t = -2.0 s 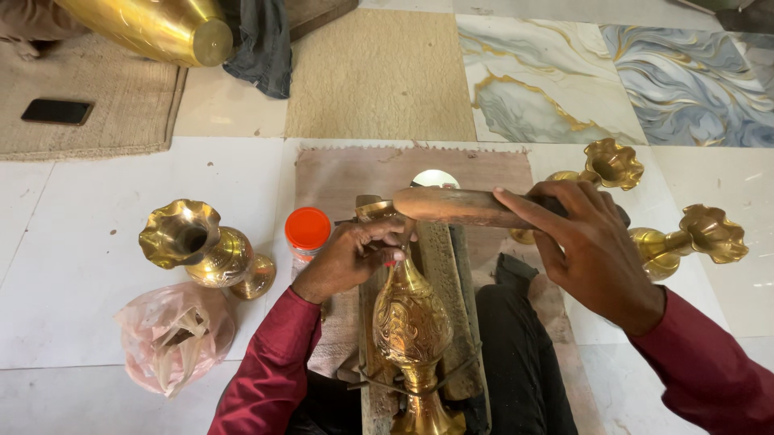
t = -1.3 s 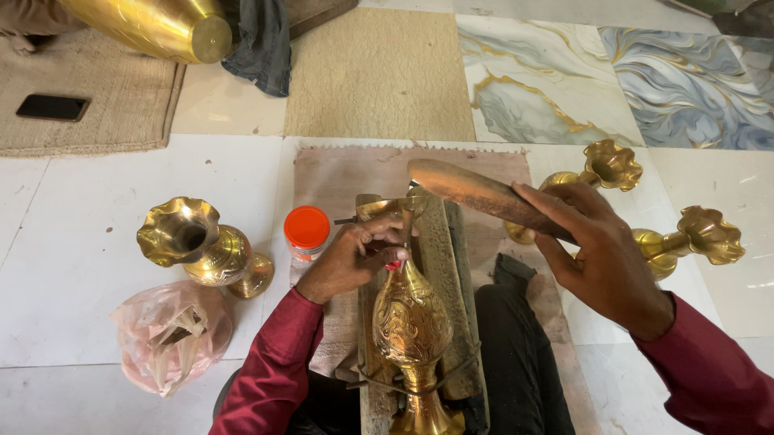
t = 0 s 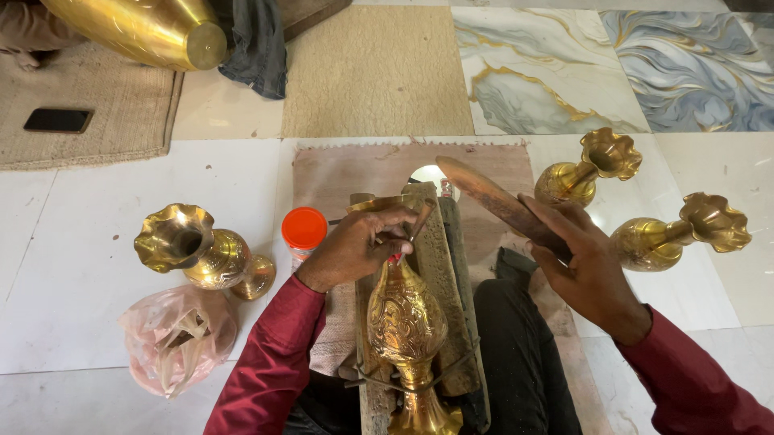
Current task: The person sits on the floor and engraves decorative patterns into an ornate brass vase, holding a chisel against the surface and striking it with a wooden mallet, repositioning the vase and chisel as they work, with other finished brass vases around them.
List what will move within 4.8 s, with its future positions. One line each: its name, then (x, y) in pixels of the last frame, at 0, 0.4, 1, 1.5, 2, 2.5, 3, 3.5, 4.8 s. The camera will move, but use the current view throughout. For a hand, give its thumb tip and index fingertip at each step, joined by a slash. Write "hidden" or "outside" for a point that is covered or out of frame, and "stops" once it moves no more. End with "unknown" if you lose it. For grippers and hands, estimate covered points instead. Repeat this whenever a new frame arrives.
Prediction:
wooden mallet stick: (510, 210) (561, 191) (561, 227) (559, 212) (593, 248) (626, 213) (639, 186) (622, 196) (650, 184)
small metal chisel: (415, 231) (457, 224) (455, 239) (452, 241) (491, 254) (551, 213) (567, 193) (545, 202) (578, 187)
left hand: (410, 250)/(421, 220) (448, 239)/(463, 212) (453, 256)/(468, 218) (446, 259)/(455, 225) (480, 271)/(499, 244) (545, 227)/(555, 199) (560, 210)/(568, 181) (540, 219)/(548, 190) (570, 206)/(578, 180)
right hand: (531, 249)/(525, 196) (565, 236)/(575, 181) (573, 266)/(575, 212) (563, 259)/(572, 206) (594, 285)/(591, 236) (635, 248)/(638, 206) (646, 220)/(654, 177) (631, 237)/(633, 194) (664, 224)/(664, 179)

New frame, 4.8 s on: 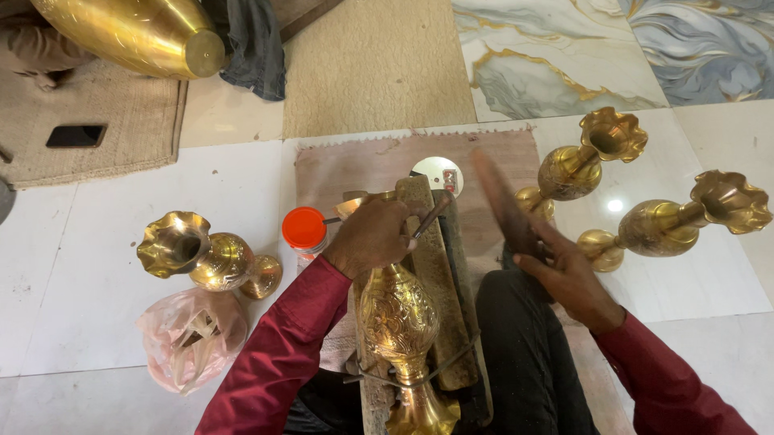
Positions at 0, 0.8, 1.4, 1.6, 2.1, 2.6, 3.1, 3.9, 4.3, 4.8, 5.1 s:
wooden mallet stick: (508, 215) (471, 189) (373, 142) (367, 193) (326, 187) (231, 250) (196, 271) (98, 295) outside outside outside
small metal chisel: (424, 225) (361, 243) (324, 244) (334, 241) (302, 247) (219, 319) (197, 327) (70, 361) outside outside outside
left hand: (414, 246)/(427, 216) (372, 262)/(360, 222) (333, 264)/(319, 223) (341, 261)/(328, 218) (308, 270)/(299, 226) (227, 346)/(218, 292) (203, 357)/(196, 302) (85, 382)/(61, 321) outside outside outside
right hand: (518, 259)/(523, 209) (486, 244)/(486, 188) (357, 196)/(382, 195) (380, 216)/(370, 171) (308, 220)/(310, 203) (221, 296)/(223, 266) (176, 317)/(189, 286) (98, 352)/(134, 298) outside outside outside

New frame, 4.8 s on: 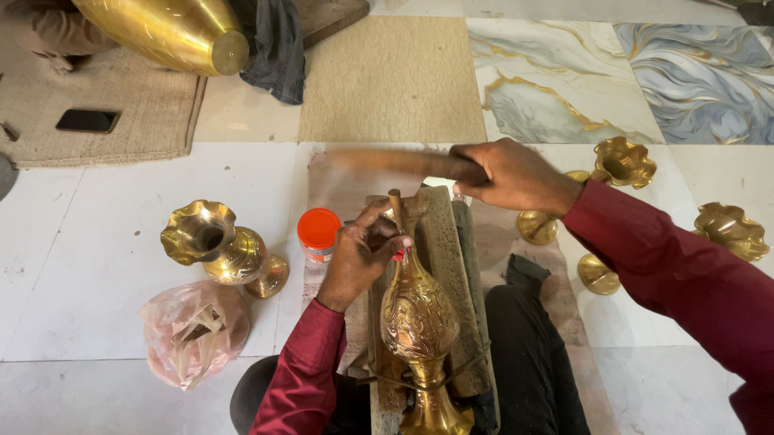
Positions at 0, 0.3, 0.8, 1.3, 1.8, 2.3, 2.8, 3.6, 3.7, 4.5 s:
wooden mallet stick: (423, 164) (454, 140) (434, 192) (297, 156) (262, 143) (269, 157) (418, 197) (545, 204) (567, 173) (579, 202)
small metal chisel: (400, 222) (417, 224) (399, 244) (294, 239) (279, 244) (279, 237) (371, 252) (496, 251) (500, 251) (519, 256)
left hand: (408, 241)/(397, 199) (428, 244)/(418, 201) (411, 261)/(401, 212) (310, 247)/(293, 195) (294, 255)/(280, 205) (295, 244)/(282, 196) (375, 268)/(376, 232) (501, 271)/(499, 235) (504, 270)/(504, 233) (521, 275)/(523, 232)
right hand: (444, 191)/(444, 167) (452, 186)/(448, 170) (452, 224)/(455, 198) (310, 201)/(318, 172) (267, 197)/(265, 160) (276, 193)/(278, 166) (431, 237)/(441, 218) (556, 233)/(553, 215) (557, 226)/(554, 219) (594, 248)/(591, 221)

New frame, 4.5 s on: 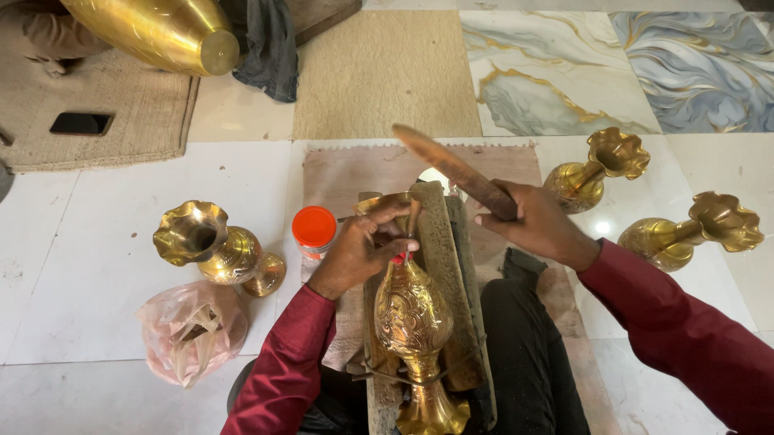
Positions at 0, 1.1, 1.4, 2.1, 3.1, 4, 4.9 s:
wooden mallet stick: (467, 180) (522, 130) (521, 125) (487, 36) (487, 134) (570, 235) (587, 217)
small metal chisel: (411, 230) (516, 180) (509, 179) (468, 165) (432, 186) (500, 199) (498, 192)
left hand: (413, 247)/(416, 208) (527, 194)/(510, 173) (522, 194)/(499, 168) (485, 181)/(459, 152) (446, 199)/(424, 166) (491, 217)/(517, 188) (484, 212)/(503, 185)
right hand: (478, 221)/(480, 197) (562, 136)/(550, 120) (567, 128)/(549, 110) (520, 96)/(514, 82) (524, 161)/(529, 142) (571, 273)/(575, 239) (584, 243)/(585, 212)

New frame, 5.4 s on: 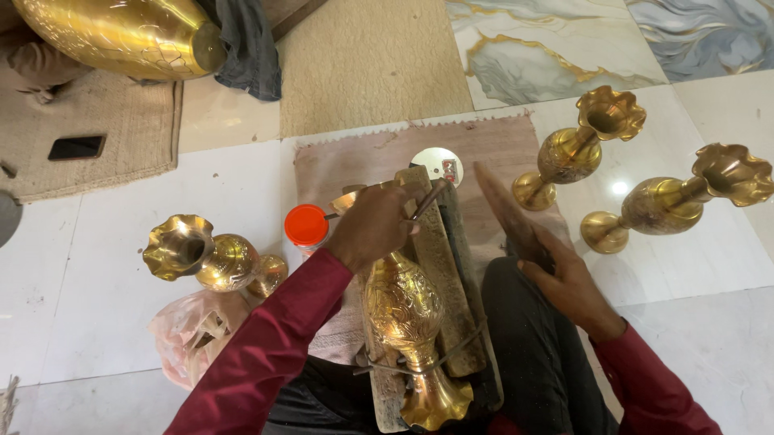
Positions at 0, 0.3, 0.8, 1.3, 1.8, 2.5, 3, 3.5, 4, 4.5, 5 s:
wooden mallet stick: (516, 226) (501, 209) (501, 186) (508, 176) (512, 176) (506, 192) (517, 193) (520, 189) (521, 185) (513, 141) (517, 141)
left hand: (420, 227)/(429, 191) (409, 229)/(409, 192) (416, 225)/(417, 193) (418, 226)/(423, 189) (420, 227)/(426, 189) (424, 228)/(427, 186) (418, 230)/(422, 188) (423, 232)/(433, 192) (425, 225)/(420, 185) stops
right hand: (521, 264)/(527, 219) (510, 247)/(507, 202) (517, 213)/(503, 171) (514, 208)/(513, 163) (515, 213)/(511, 168) (525, 217)/(512, 178) (522, 221)/(525, 178) (531, 217)/(517, 173) (536, 216)/(527, 165) (526, 183)/(517, 135) (531, 183)/(531, 127)

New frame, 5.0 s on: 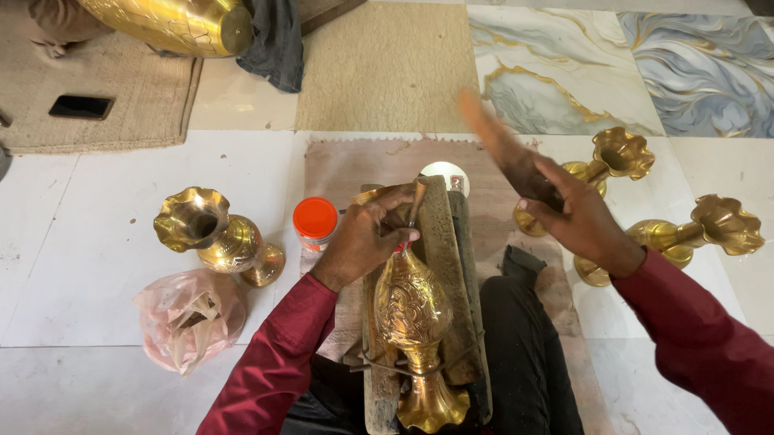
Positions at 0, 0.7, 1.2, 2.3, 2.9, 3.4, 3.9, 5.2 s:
wooden mallet stick: (515, 162) (508, 183) (514, 185) (526, 188) (502, 180) (499, 176) (511, 165) (518, 198)
small metal chisel: (412, 215) (416, 222) (421, 223) (424, 235) (410, 234) (412, 232) (414, 234) (414, 239)
left hand: (412, 238)/(412, 195) (421, 239)/(425, 199) (423, 242)/(429, 200) (422, 252)/(437, 223) (413, 247)/(409, 209) (415, 248)/(418, 212) (417, 251)/(420, 212) (417, 254)/(427, 227)
right hand: (524, 205)/(530, 150) (539, 212)/(516, 172) (539, 213)/(527, 168) (549, 220)/(530, 174) (530, 212)/(507, 161) (537, 197)/(503, 157) (522, 207)/(520, 148) (546, 214)/(509, 182)

